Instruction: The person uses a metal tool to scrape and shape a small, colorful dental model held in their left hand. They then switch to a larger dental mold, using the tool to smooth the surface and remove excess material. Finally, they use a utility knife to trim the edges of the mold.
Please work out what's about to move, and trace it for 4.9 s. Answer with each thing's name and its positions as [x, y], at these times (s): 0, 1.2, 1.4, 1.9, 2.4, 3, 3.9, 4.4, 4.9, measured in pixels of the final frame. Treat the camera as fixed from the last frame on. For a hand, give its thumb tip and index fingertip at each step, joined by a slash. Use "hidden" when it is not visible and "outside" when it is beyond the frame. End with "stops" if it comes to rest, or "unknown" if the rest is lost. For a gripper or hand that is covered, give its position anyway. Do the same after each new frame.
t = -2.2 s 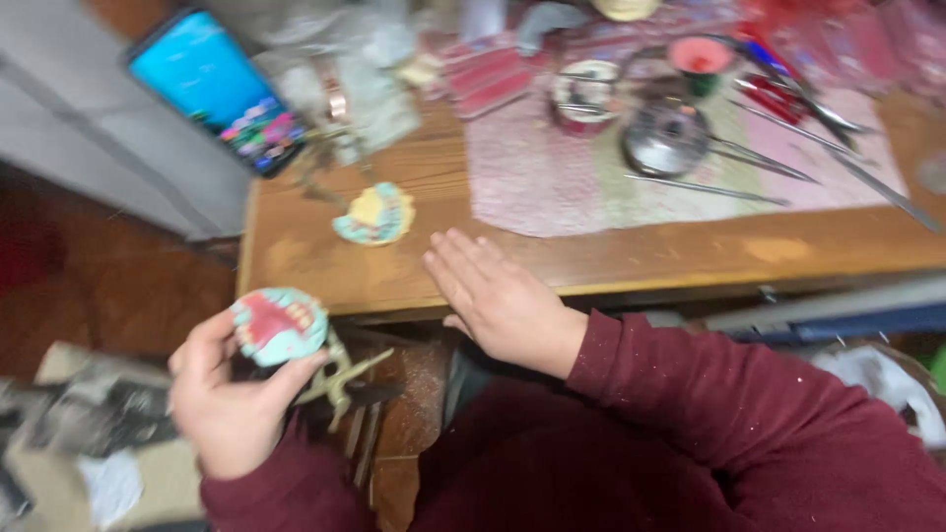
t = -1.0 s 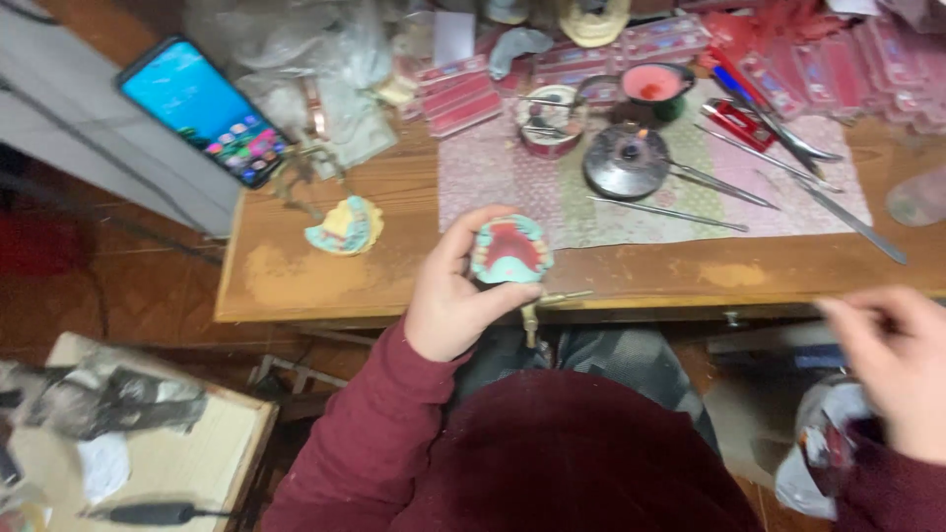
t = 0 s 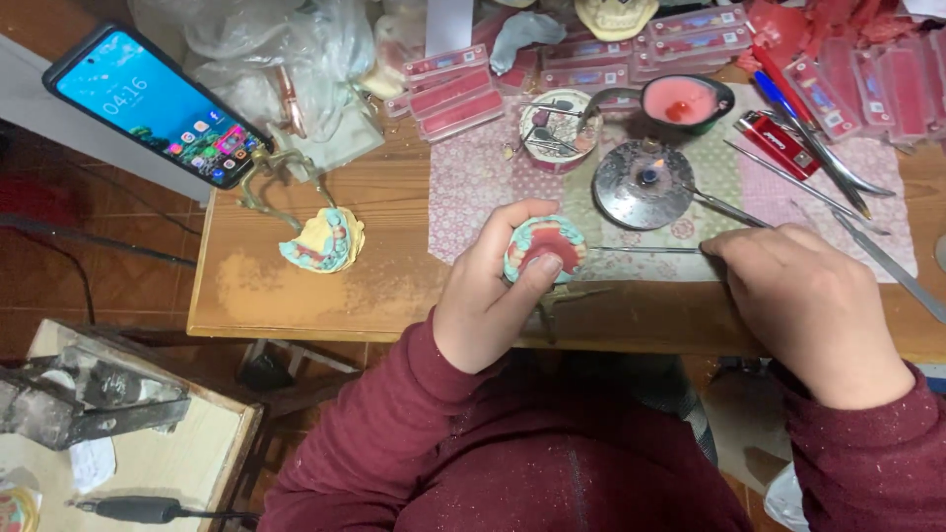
teal and yellow upper dental model with pink wax palate on a brass mount: [544, 250] [558, 264] [551, 260] [544, 251] [540, 250] [539, 247] [545, 260] stops
long double-ended metal wax spatula: [673, 250] [744, 288] [693, 281] [636, 296] [620, 309] [609, 320] [637, 290] [799, 171] [835, 50]
left hand: [554, 259]/[549, 208] [560, 262]/[564, 240] [557, 258]/[558, 239] [552, 251]/[559, 226] [550, 253]/[556, 221] [551, 253]/[557, 222] [551, 262]/[553, 231] stops
right hand: [735, 259]/[719, 253] [680, 259]/[703, 268] [638, 248]/[621, 229] [574, 254]/[602, 253] [561, 253]/[581, 262] [554, 260]/[569, 269] [577, 250]/[606, 262] [723, 159]/[776, 166] [722, 67]/[762, 69]

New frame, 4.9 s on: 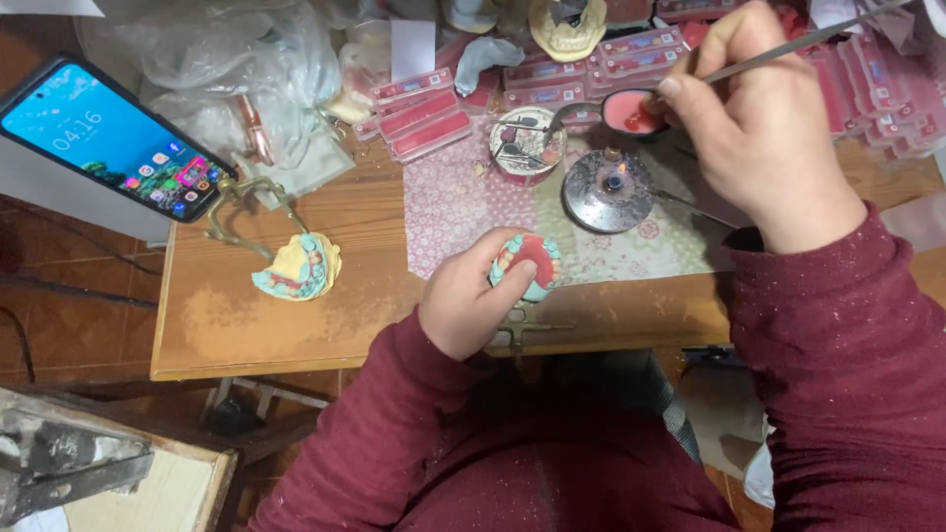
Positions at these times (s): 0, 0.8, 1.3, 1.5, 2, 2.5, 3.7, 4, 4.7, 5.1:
teal and yellow upper dental model with pink wax palate on a brass mount: [526, 266] [525, 255] [524, 251] [524, 249] [523, 251] [524, 252] [513, 276] stops
long double-ended metal wax spatula: [776, 53] [707, 257] [680, 290] [677, 299] [673, 294] [813, 84] [705, 292] [700, 299] [690, 292] [689, 293]
left hand: [531, 266]/[535, 242] [546, 292]/[536, 232] [540, 271]/[530, 228] [537, 269]/[531, 226] [536, 267]/[528, 227] [537, 268]/[529, 230] [519, 282]/[531, 243] stops
right hand: [675, 74]/[712, 74] [614, 250]/[634, 241] [594, 271]/[614, 268] [589, 275]/[610, 275] [591, 270]/[607, 273] [733, 81]/[746, 89] [603, 288]/[637, 276] [595, 291]/[626, 281] stops

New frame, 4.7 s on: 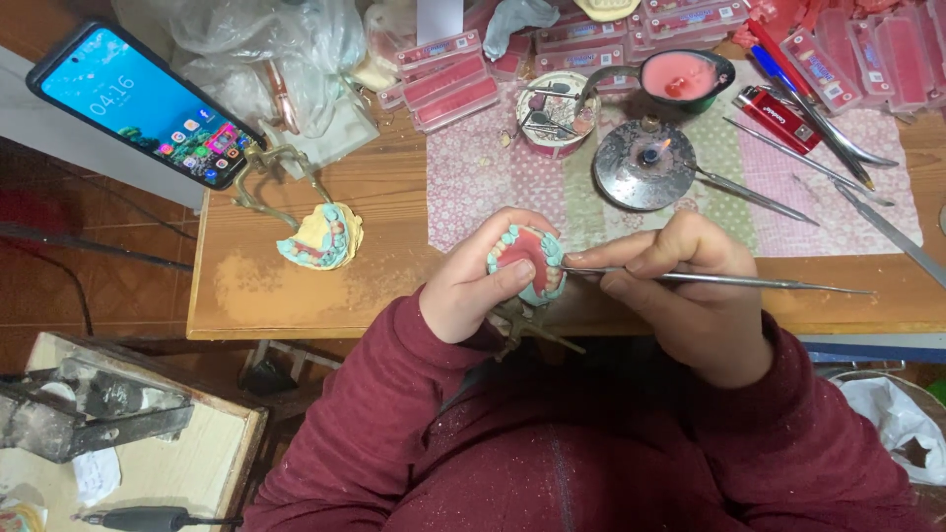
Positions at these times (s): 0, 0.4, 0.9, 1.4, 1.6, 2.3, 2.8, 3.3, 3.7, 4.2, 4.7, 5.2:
teal and yellow upper dental model with pink wax palate on a brass mount: [526, 263] [526, 262] [533, 265] [531, 267] [535, 270] [531, 244] [526, 246] [517, 241] [519, 243] [521, 243] [524, 245] [531, 246]
long double-ended metal wax spatula: [717, 279] [717, 279] [726, 294] [721, 284] [715, 274] [861, 19] [858, 37] [694, 302] [649, 315] [632, 314] [634, 310] [641, 315]
left hand: [532, 268]/[550, 237] [534, 266]/[549, 237] [542, 269]/[557, 242] [540, 272]/[557, 244] [540, 274]/[558, 249] [546, 295]/[548, 210] [546, 296]/[541, 214] [543, 289]/[526, 204] [544, 285]/[536, 205] [542, 278]/[541, 214] [541, 275]/[547, 218] [545, 275]/[550, 219]
right hand: [612, 277]/[648, 266] [617, 275]/[647, 268] [612, 284]/[644, 285] [616, 283]/[649, 274] [623, 273]/[655, 264] [736, 40]/[782, 40] [766, 62]/[801, 68] [593, 270]/[639, 264] [541, 274]/[560, 274] [536, 274]/[552, 272] [539, 263]/[559, 266] [554, 269]/[565, 269]

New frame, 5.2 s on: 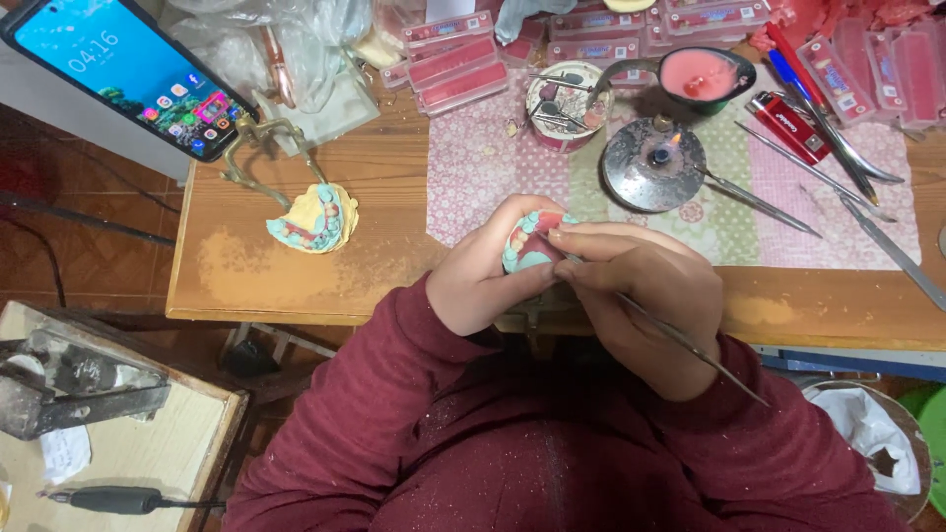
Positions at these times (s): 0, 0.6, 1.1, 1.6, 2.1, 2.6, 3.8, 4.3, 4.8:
teal and yellow upper dental model with pink wax palate on a brass mount: [538, 241] [535, 229] [531, 217] [525, 227] [533, 230] [535, 247] stops
long double-ended metal wax spatula: [655, 321] [941, 50] [901, 80] [684, 283] [714, 291] [719, 292] [730, 325] [716, 342] [703, 352]
left hand: [551, 273]/[560, 215] [547, 278]/[545, 191] [547, 264]/[538, 183] [546, 275]/[540, 187] [521, 272]/[531, 177] [524, 253]/[532, 198] [529, 244]/[549, 220] stops
right hand: [565, 267]/[578, 269] [797, 57]/[849, 47] [778, 73]/[816, 75] [586, 264]/[616, 259] [618, 264]/[654, 269] [624, 262]/[659, 268] [622, 279]/[662, 277] [616, 284]/[658, 290] [602, 287]/[637, 292]

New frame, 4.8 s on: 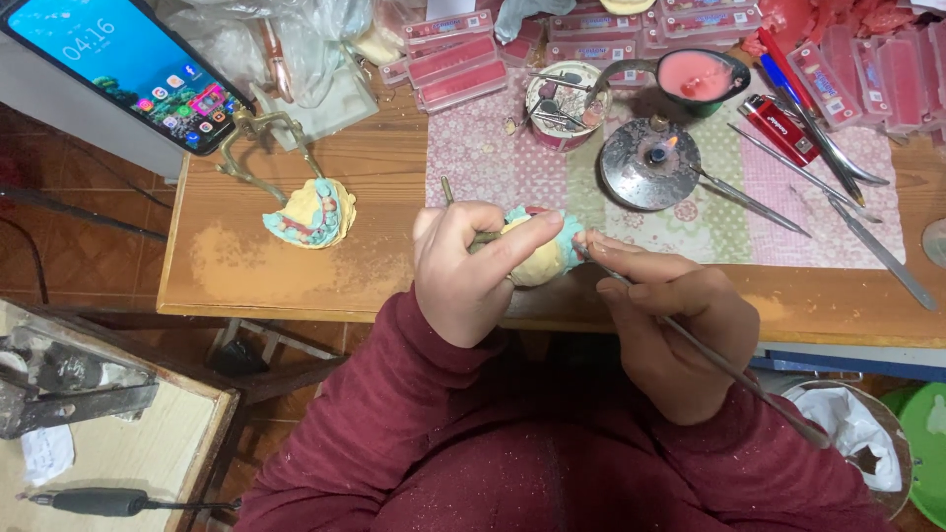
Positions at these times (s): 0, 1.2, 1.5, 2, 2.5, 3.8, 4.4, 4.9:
teal and yellow upper dental model with pink wax palate on a brass mount: [541, 245] [541, 249] [540, 247] [538, 239] [524, 238] [508, 235] [518, 262] [513, 266]
long double-ended metal wax spatula: [702, 349] [710, 359] [723, 357] [911, 246] outside [902, 371] [865, 427] [733, 439]
left hand: [529, 248]/[554, 219] [536, 254]/[550, 216] [523, 252]/[547, 214] [539, 253]/[537, 200] [526, 250]/[518, 184] [536, 288]/[521, 201] [540, 326]/[534, 225] [540, 322]/[538, 234]
right hand: [603, 285]/[638, 291] [595, 287]/[627, 298] [598, 289]/[632, 298] [740, 189]/[793, 219] [804, 18]/[855, 26] [718, 252]/[717, 232] [614, 309]/[643, 303] [598, 322]/[629, 317]

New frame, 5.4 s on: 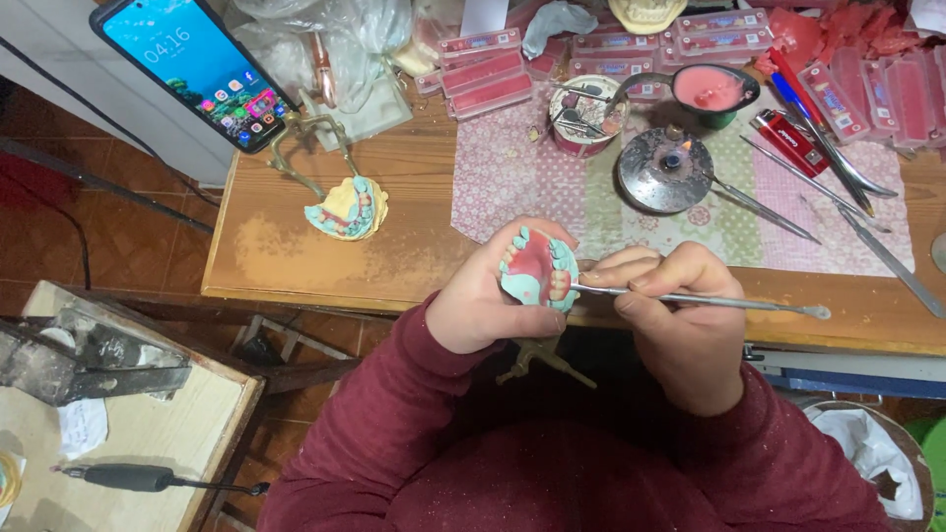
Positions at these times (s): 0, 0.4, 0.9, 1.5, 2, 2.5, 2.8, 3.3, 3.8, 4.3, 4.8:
teal and yellow upper dental model with pink wax palate on a brass mount: [538, 269] [545, 275] [539, 249] [546, 224] [539, 235] [539, 236] [538, 237] [519, 212] [526, 205] [531, 207] [546, 205]
long double-ended metal wax spatula: [701, 299] [706, 296] [793, 250] [785, 174] stops
left hand: [559, 327]/[567, 245] [567, 337]/[574, 249] [560, 313]/[560, 222] [559, 261]/[548, 183] [552, 255]/[553, 192] [555, 257]/[553, 192] [554, 258]/[552, 193] [532, 227]/[515, 161] [538, 219]/[514, 160] [531, 214]/[515, 165] [552, 233]/[533, 153]
right hand: [621, 299]/[646, 298] [635, 299]/[662, 289] [732, 241]/[739, 239] [749, 193]/[756, 201] [560, 240]/[558, 212] [561, 237]/[562, 216] [558, 241]/[560, 219] [529, 258]/[554, 219] [533, 237]/[543, 213] [538, 239]/[548, 220] [559, 239]/[566, 210]

